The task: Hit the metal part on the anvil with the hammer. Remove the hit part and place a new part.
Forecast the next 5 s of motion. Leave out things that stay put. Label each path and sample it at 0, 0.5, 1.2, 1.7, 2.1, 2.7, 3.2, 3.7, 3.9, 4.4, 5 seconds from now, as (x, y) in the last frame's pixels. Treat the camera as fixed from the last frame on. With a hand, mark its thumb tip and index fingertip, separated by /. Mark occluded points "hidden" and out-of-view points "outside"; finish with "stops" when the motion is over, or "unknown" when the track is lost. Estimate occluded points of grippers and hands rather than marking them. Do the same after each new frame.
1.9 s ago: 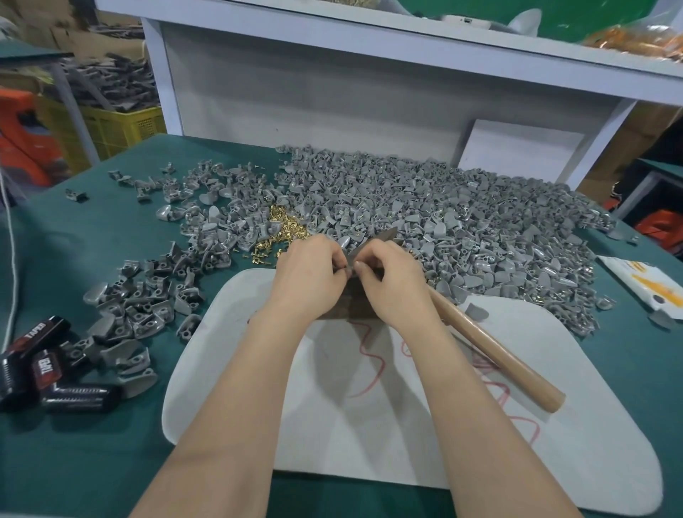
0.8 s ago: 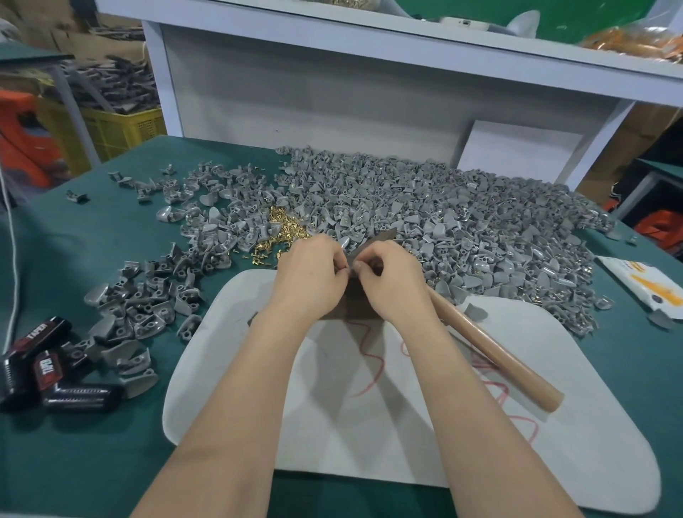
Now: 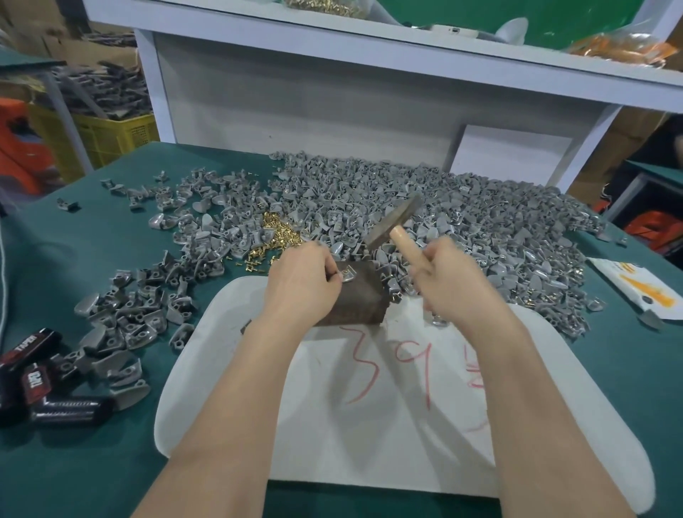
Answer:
wooden-handled hammer: (418, 260) (415, 236) (399, 288) (402, 280) (402, 317) stops
small gray metal part: (347, 273) (345, 272) (340, 275) (343, 270) (421, 202) hidden hidden hidden hidden hidden hidden
small gray metal part: hidden hidden hidden hidden hidden hidden hidden hidden (252, 222) (325, 238) (199, 212)
left hand: (335, 271)/(336, 280) (334, 272)/(333, 283) (331, 271)/(336, 277) (333, 264)/(337, 271) (305, 215)/(307, 206) (188, 207)/(186, 184) (147, 216)/(138, 190) (192, 220)/(185, 198) (224, 211)/(220, 194) (316, 236)/(327, 233) (188, 209)/(189, 203)
right hand: (413, 264)/(421, 253) (414, 261)/(404, 203) (393, 286)/(372, 242) (393, 266)/(400, 260) (399, 204)/(414, 178) (252, 311)/(266, 314) (235, 286)/(233, 290) (211, 247)/(217, 260) (250, 224)/(245, 223) (326, 244)/(328, 232) (261, 252)/(256, 248)

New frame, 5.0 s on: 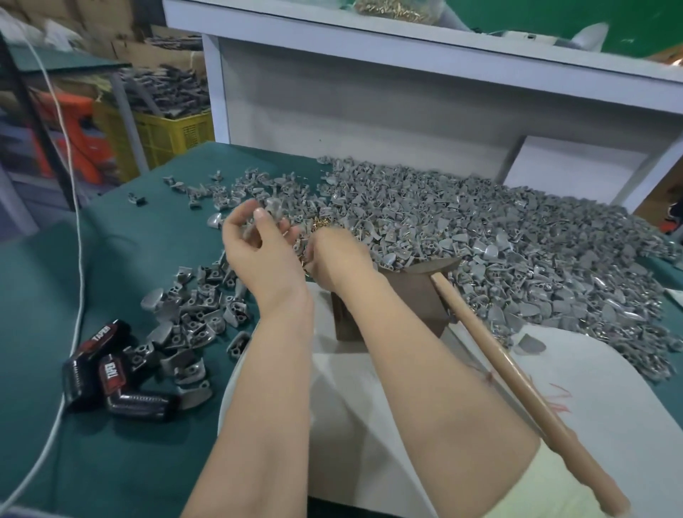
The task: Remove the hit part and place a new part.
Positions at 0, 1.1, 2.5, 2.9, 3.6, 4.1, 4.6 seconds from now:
small gray metal part: (267, 217) (411, 259) (396, 287) stops
left hand: (257, 214)/(259, 208) (405, 257)/(408, 256) (396, 281)/(396, 286) stops
right hand: (315, 259)/(309, 253) (445, 267)/(434, 255) (406, 280)/(403, 283) (407, 278)/(402, 283) (410, 280)/(404, 282) (412, 279)/(406, 278) (412, 280)/(405, 284)

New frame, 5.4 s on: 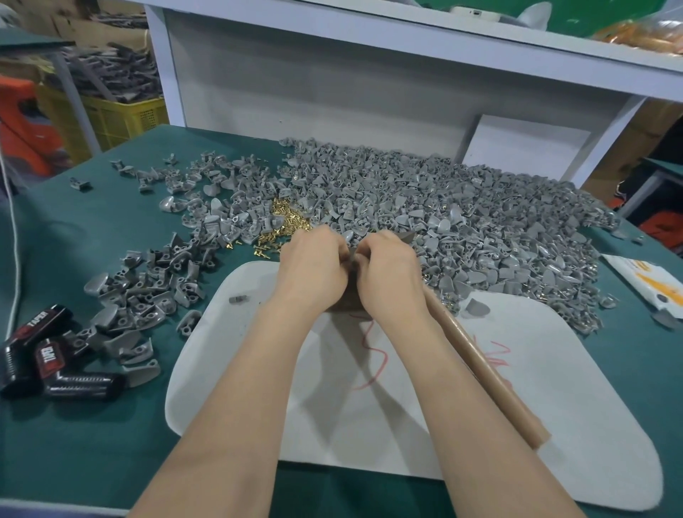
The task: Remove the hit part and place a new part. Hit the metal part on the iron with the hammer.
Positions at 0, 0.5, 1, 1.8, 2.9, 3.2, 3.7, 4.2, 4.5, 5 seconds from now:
wooden-handled hammer: (457, 333) (457, 333) (457, 333) (422, 257) (414, 269) (417, 263) (457, 326) stops
small gray metal part: (351, 258) (351, 259) (352, 259) (352, 259) (346, 261) (352, 258) (385, 209) hidden hidden hidden
small gray metal part: hidden hidden hidden hidden hidden hidden hidden (227, 218) (231, 215) (314, 196)
left hand: (349, 255)/(345, 263) (351, 254)/(348, 262) (344, 256)/(344, 263) (338, 256)/(344, 263) (334, 258)/(342, 261) (339, 252)/(342, 258) (348, 222)/(339, 198) (236, 213)/(223, 200) (240, 214)/(227, 198) (305, 191)/(311, 185)
right hand: (366, 253)/(359, 255) (362, 252)/(356, 254) (361, 250)/(355, 253) (416, 265)/(426, 266) (401, 273)/(380, 227) (408, 258)/(403, 237) (381, 196)/(377, 191) (276, 239)/(273, 238) (278, 230)/(277, 239) (320, 201)/(317, 186)

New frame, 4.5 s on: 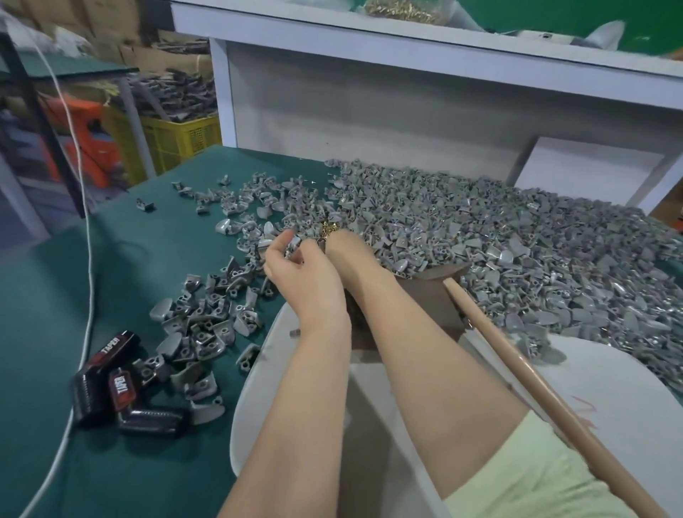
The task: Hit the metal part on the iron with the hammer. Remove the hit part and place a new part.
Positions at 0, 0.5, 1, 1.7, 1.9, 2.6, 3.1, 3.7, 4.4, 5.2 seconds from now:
small gray metal part: (293, 246) (381, 229) (306, 229) (309, 227) (309, 226) (426, 298) (410, 294) (414, 299) stops
left hand: (302, 244)/(292, 229) (371, 223)/(377, 217) (312, 231)/(301, 222) (316, 231)/(306, 217) (317, 232)/(308, 216) (420, 291)/(420, 290) (437, 290)/(411, 284) (429, 305)/(427, 294) (410, 299)/(411, 305) (406, 296)/(410, 301)
right hand: (332, 256)/(331, 266) (387, 235)/(387, 221) (338, 262)/(341, 258) (319, 260)/(318, 270) (323, 253)/(325, 260) (462, 277)/(461, 275) (450, 280)/(453, 280) (428, 291)/(423, 290) (418, 294)/(416, 298) (422, 293)/(418, 300)

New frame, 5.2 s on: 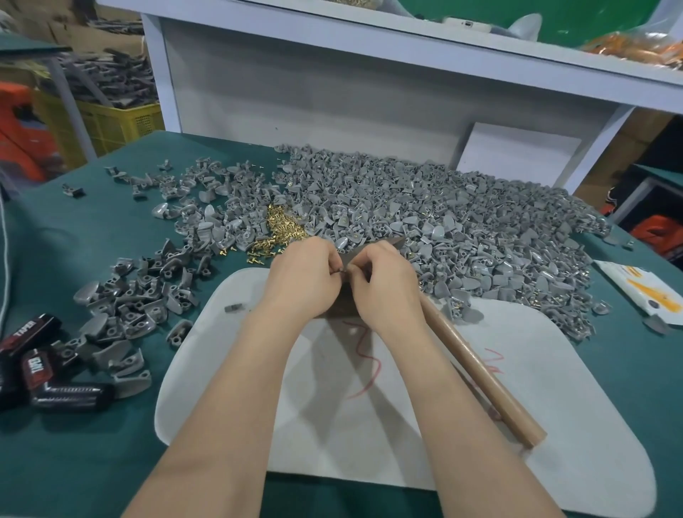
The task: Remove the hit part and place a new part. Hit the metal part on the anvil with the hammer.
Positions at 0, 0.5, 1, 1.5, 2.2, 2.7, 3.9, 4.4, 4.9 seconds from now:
wooden-handled hammer: (456, 342) (456, 342) (415, 266) (415, 282) (408, 273) (421, 243) (433, 315) stops
small gray metal part: hidden hidden hidden hidden hidden hidden (204, 221) (208, 224) (313, 209)
left hand: (339, 268)/(342, 272) (342, 270)/(341, 273) (333, 265)/(334, 267) (327, 267)/(335, 271) (332, 263)/(333, 267) (332, 263)/(334, 267) (213, 219)/(203, 207) (215, 220)/(208, 212) (307, 211)/(310, 201)
right hand: (353, 264)/(349, 271) (352, 263)/(344, 269) (404, 270)/(415, 269) (393, 272)/(380, 234) (386, 259)/(373, 220) (410, 238)/(412, 212) (235, 242)/(233, 245) (242, 240)/(242, 245) (311, 193)/(318, 198)

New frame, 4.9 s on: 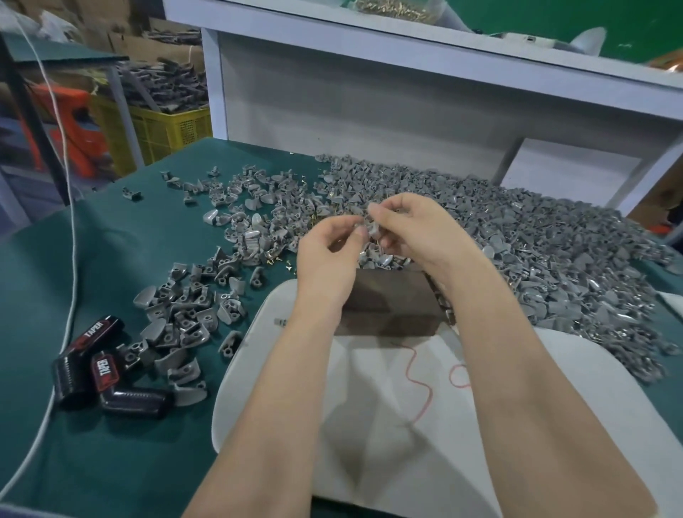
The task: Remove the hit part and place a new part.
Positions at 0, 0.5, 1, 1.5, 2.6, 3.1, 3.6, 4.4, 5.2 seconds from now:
small gray metal part: (368, 226) (280, 218) (278, 219) (278, 218) (279, 213) (333, 220) (356, 225) (401, 285) (400, 287)
left hand: (362, 228)/(367, 219) (282, 216)/(284, 217) (280, 218)/(281, 217) (281, 218)/(281, 217) (275, 213)/(276, 212) (324, 220)/(328, 219) (347, 224)/(349, 222) (398, 281)/(402, 286) (400, 284)/(398, 286)
right hand: (366, 209)/(373, 215) (321, 271)/(337, 251) (322, 262)/(330, 250) (363, 227)/(361, 227) (290, 231)/(285, 228) unknown

